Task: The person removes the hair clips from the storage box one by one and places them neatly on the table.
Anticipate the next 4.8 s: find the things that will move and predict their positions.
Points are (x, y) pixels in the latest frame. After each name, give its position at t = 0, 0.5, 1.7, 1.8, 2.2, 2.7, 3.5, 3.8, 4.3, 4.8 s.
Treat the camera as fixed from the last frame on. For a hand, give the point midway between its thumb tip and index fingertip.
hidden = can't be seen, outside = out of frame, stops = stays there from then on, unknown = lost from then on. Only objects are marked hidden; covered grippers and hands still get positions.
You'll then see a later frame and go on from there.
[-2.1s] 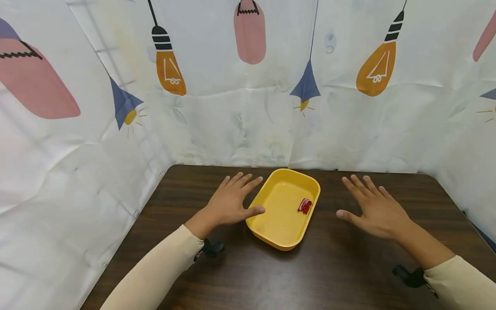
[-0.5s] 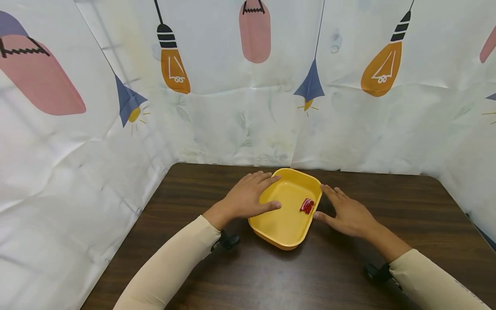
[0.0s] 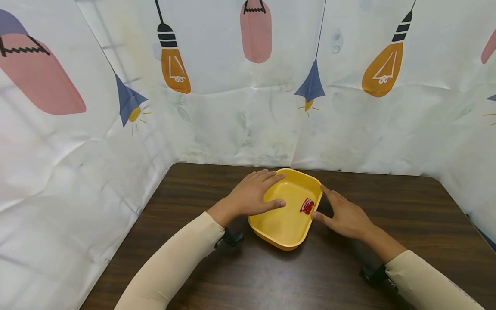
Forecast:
left hand: (278, 190) (286, 187) (298, 185) (298, 186) (300, 190) (302, 199) (302, 204) (302, 205) (305, 208) (306, 211)

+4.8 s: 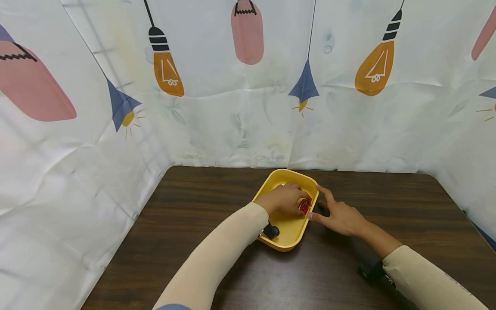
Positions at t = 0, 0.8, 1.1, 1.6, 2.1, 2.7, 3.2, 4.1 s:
red hair clip: (305, 207) (305, 205) (305, 202) (303, 197) (294, 190) (284, 185) (273, 182) (257, 184)
left hand: (302, 211) (302, 209) (301, 208) (298, 200) (289, 195) (278, 188) (267, 185) (250, 186)

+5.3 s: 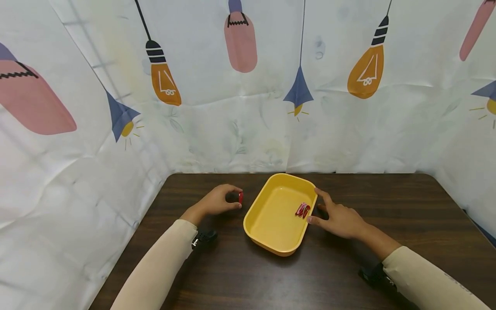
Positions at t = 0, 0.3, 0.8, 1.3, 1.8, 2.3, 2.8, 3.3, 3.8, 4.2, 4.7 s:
red hair clip: (241, 198) (238, 200) (235, 204) (234, 206) stops
left hand: (233, 200) (230, 202) (228, 207) (227, 208) (227, 205) (235, 196) (250, 193) (262, 190) (272, 189) (280, 190) (287, 195)

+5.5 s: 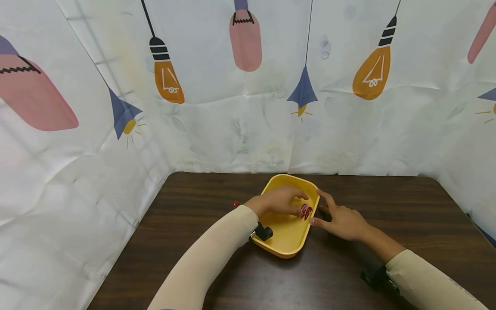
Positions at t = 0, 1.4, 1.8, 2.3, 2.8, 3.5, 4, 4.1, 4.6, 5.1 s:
red hair clip: (308, 213) (308, 213) (307, 212) (306, 212) (305, 209) (299, 202) (293, 197) (291, 196) (284, 191) (272, 188)
left hand: (299, 208) (304, 217) (303, 218) (303, 218) (302, 215) (295, 206) (289, 200) (287, 200) (279, 195) (266, 191)

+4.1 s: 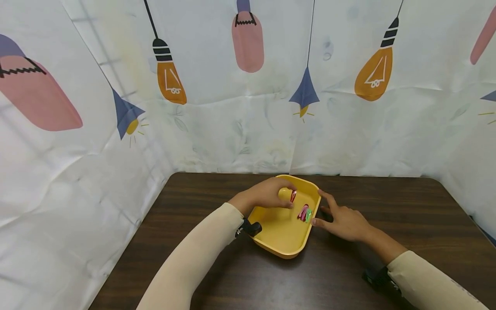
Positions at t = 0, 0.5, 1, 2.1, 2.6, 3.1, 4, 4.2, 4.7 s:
red hair clip: (293, 196) (285, 192) (274, 189) (249, 193) (241, 198) (235, 202) (233, 206) stops
left hand: (289, 200) (280, 195) (268, 192) (242, 196) (234, 200) (228, 204) (226, 208) (226, 208) (233, 200)

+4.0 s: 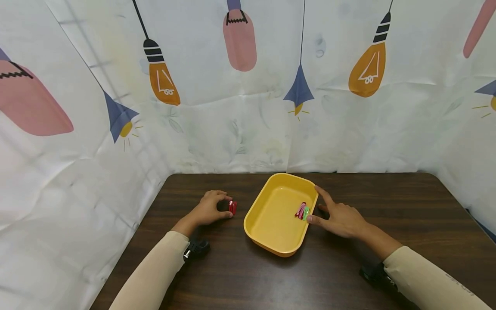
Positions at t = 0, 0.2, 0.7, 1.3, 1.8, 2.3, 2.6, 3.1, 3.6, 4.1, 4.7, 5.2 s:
left hand: (223, 208) (223, 208) (230, 200) (258, 192) (275, 190) (286, 195) (292, 198) (297, 206) (299, 213) stops

